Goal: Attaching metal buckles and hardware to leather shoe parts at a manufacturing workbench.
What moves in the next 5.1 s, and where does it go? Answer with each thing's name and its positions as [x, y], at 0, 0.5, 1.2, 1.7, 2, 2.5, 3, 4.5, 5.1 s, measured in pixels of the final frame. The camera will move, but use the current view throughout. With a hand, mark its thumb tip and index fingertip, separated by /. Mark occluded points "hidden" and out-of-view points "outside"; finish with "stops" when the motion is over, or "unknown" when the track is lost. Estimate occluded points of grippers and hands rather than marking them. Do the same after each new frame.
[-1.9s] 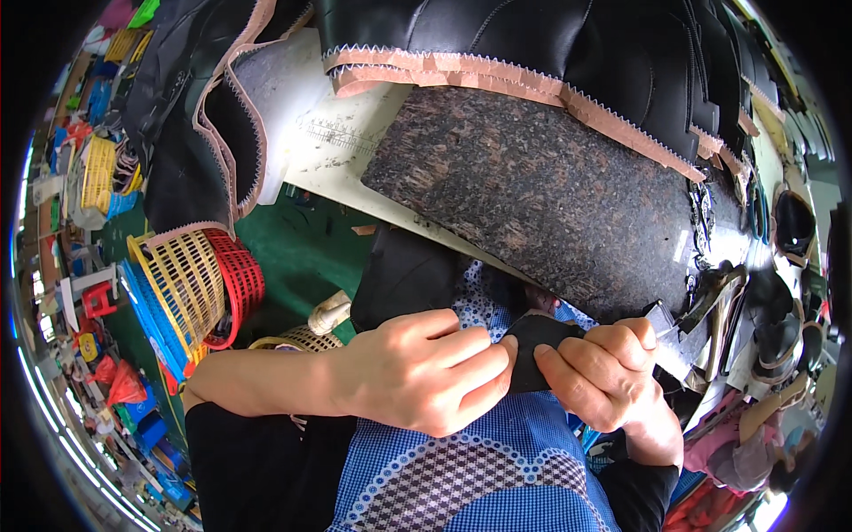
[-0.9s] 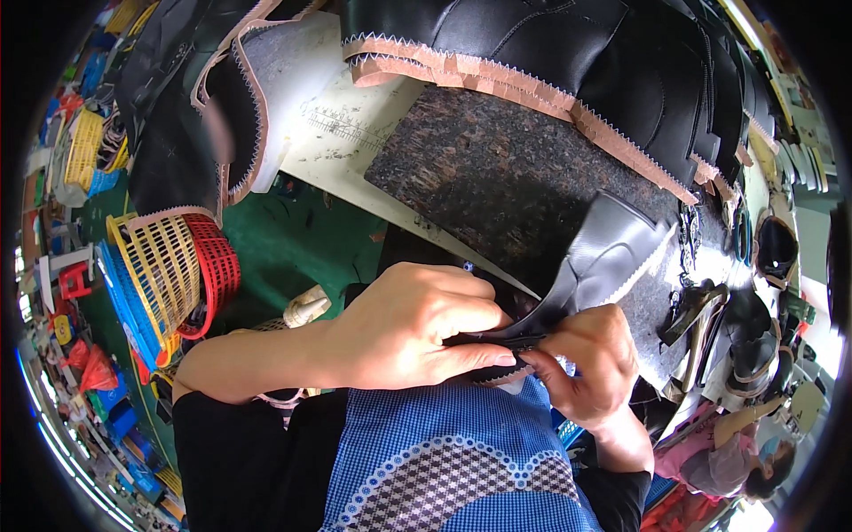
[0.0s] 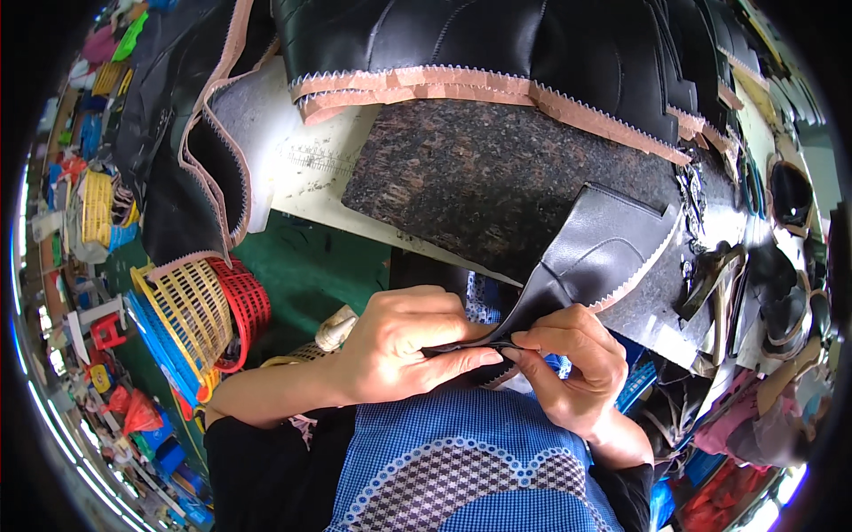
black leather boot upper: [522, 319] [529, 320] [474, 345] [457, 353] [442, 351] [434, 348] [427, 343] [203, 138] [182, 93]
left hand: [489, 365]/[478, 339] [488, 362]/[485, 341] [452, 353]/[460, 340] [437, 358]/[454, 345] [429, 371]/[442, 369] [417, 363]/[424, 354] [420, 362]/[428, 357] [181, 104]/[183, 80] [144, 99]/[136, 80]
right hand: [519, 355]/[522, 337] [528, 350]/[533, 329] [519, 370]/[500, 326] [495, 372]/[480, 346] [494, 382]/[471, 346] [492, 382]/[467, 339] [469, 381]/[444, 347] [712, 290]/[726, 274] [678, 281]/[689, 256]

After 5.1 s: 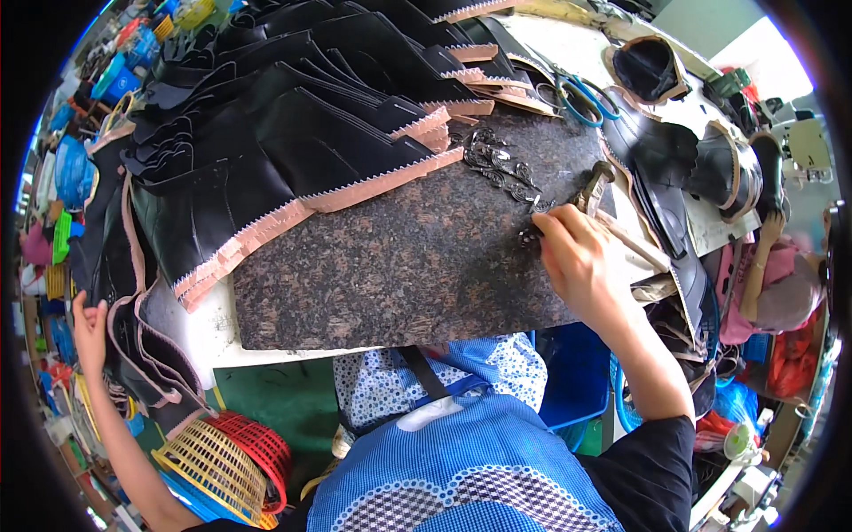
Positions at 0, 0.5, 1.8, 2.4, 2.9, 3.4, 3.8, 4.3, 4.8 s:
black leather boot upper: [122, 299] [121, 316] stops
dark metal buckle: [530, 235] [505, 183] [394, 360] [386, 365] [394, 365] [390, 341] [402, 341] [399, 339] [379, 321]
left hand: [97, 310]/[84, 296] [200, 335]/[187, 310] [388, 348]/[402, 333] [378, 357]/[386, 345] [379, 358]/[396, 349] [375, 344]/[377, 333] [372, 343]/[388, 340] [382, 336]/[398, 333] [364, 332]/[361, 321]
right hand: [548, 246]/[539, 219] [520, 198]/[512, 182] [413, 381]/[402, 358] [403, 367]/[368, 328] [411, 358]/[391, 337] [405, 375]/[392, 325] [415, 349]/[406, 335] [416, 343]/[408, 324] [390, 333]/[394, 315]

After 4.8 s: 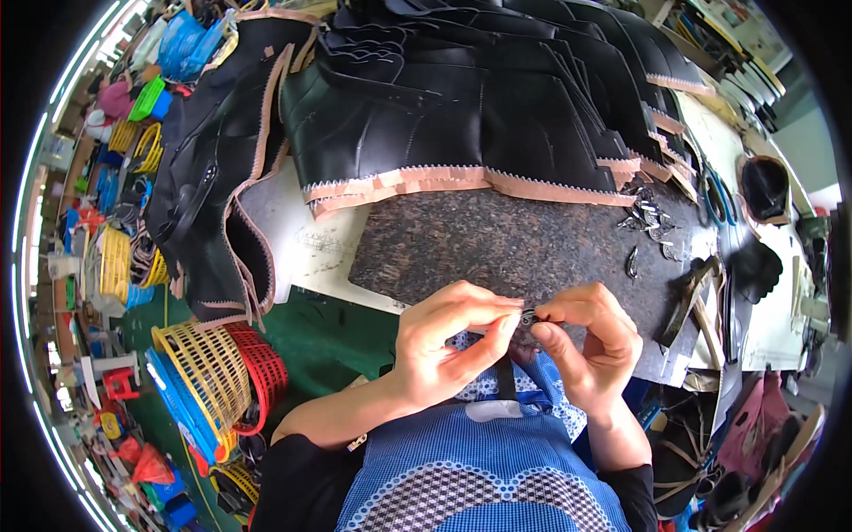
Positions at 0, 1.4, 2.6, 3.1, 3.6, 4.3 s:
black leather boot upper: [463, 126] [438, 249] [452, 307] [452, 308] [454, 317] [455, 320]
dark metal buckle: [528, 317] [489, 338] [426, 341] [438, 332] [441, 347] [436, 360]
left hand: [508, 320]/[514, 310] [372, 289]/[375, 244] [414, 359]/[382, 334] [431, 362]/[397, 347] [428, 372]/[399, 356] [425, 380]/[398, 365]
right hand: [531, 331]/[544, 316] [512, 341]/[510, 330] [455, 346]/[438, 336] [446, 343]/[448, 316] [444, 363]/[456, 325] [440, 370]/[450, 350]

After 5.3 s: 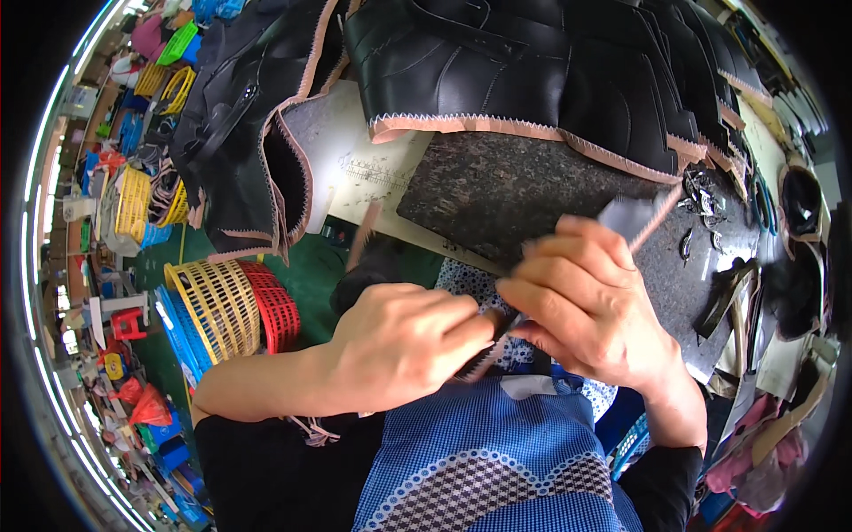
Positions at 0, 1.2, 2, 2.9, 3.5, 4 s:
black leather boot upper: [495, 317] [476, 334] [461, 338] [423, 300] [253, 118] [262, 83]
dark metal buckle: [686, 245] [686, 245] [686, 245] [686, 245] [686, 245] [670, 238]
left hand: [480, 341]/[472, 330] [450, 345]/[465, 337] [434, 344]/[436, 343] [434, 357]/[431, 358] [233, 104]/[222, 93] [468, 235]/[486, 191]
right hand: [539, 331]/[521, 288] [512, 358]/[498, 328] [488, 373]/[462, 323] [502, 362]/[473, 327] [738, 231]/[738, 216] [659, 261]/[674, 261]

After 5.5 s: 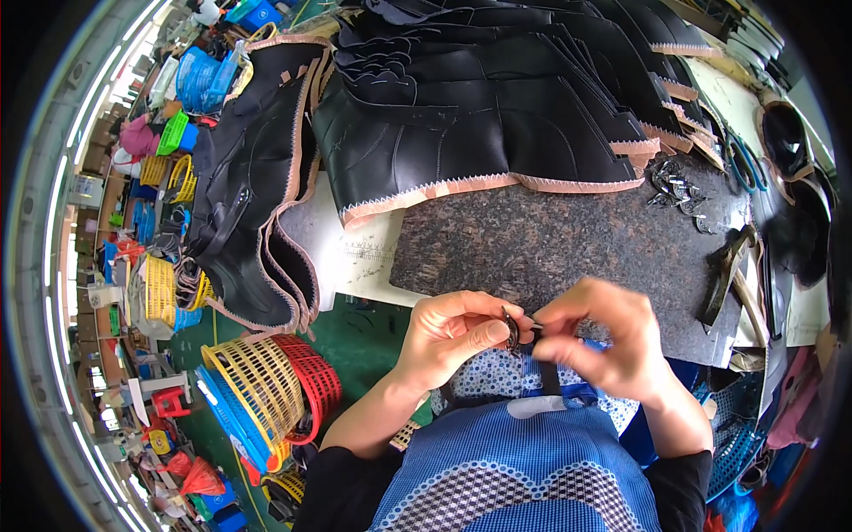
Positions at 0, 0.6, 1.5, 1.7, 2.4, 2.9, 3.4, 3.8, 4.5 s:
dark metal buckle: [514, 332] [517, 326] [528, 356] [530, 354] [539, 332] [542, 318] [575, 316] [574, 307] [578, 317]
left hand: [503, 334]/[516, 312] [507, 333]/[513, 310] [526, 348]/[536, 336] [527, 343]/[531, 340] [522, 319]/[524, 309] [521, 314]/[533, 311] [557, 308]/[562, 304] [562, 313]/[560, 298] [434, 118]/[434, 83]
right hand: [541, 350]/[549, 323] [531, 341]/[526, 324] [543, 365]/[526, 318] [542, 359]/[528, 322] [543, 350]/[548, 317] [556, 319]/[564, 303] [581, 318]/[589, 295] [583, 320]/[600, 280] [585, 319]/[587, 313]

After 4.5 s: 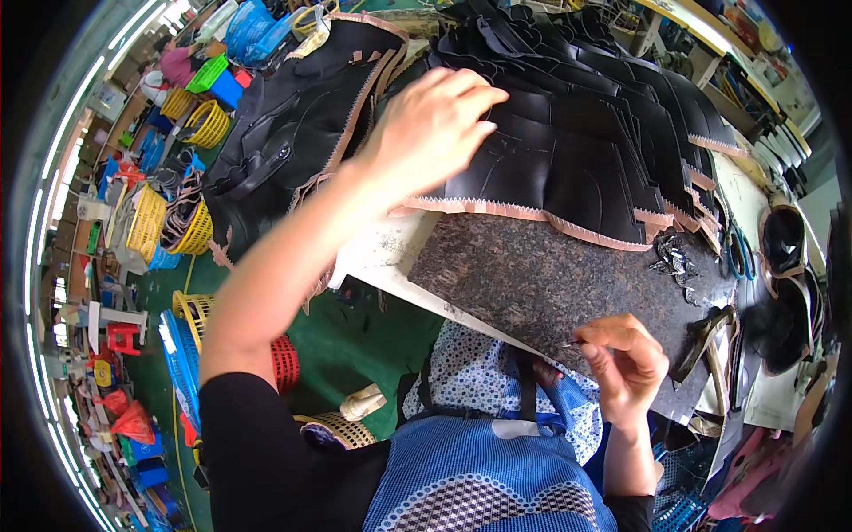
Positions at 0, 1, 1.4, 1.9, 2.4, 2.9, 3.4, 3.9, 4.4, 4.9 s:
black leather boot upper: [532, 166] [515, 303] [513, 310] [515, 310] [518, 320] [527, 339] [528, 344] [524, 321] stops
dark metal buckle: [578, 342] [527, 333] [515, 323] [513, 317] [508, 327] [512, 333] [515, 340] [518, 346] [511, 352] [504, 356]
left hand: [499, 143]/[508, 114] [487, 319]/[480, 288] [490, 335]/[476, 299] [498, 345]/[476, 312] [497, 338]/[473, 340] [508, 343]/[482, 354] [510, 356]/[491, 352] [496, 369]/[477, 347] [490, 369]/[481, 352] [491, 351]/[479, 352]
right hand: [580, 347]/[584, 342] [554, 332]/[547, 325] [542, 338]/[532, 320] [534, 338]/[528, 317] [531, 371]/[519, 333] [537, 385]/[527, 357] [537, 381]/[525, 355] [521, 359]/[532, 336] [524, 356]/[531, 345] [520, 358]/[523, 349]

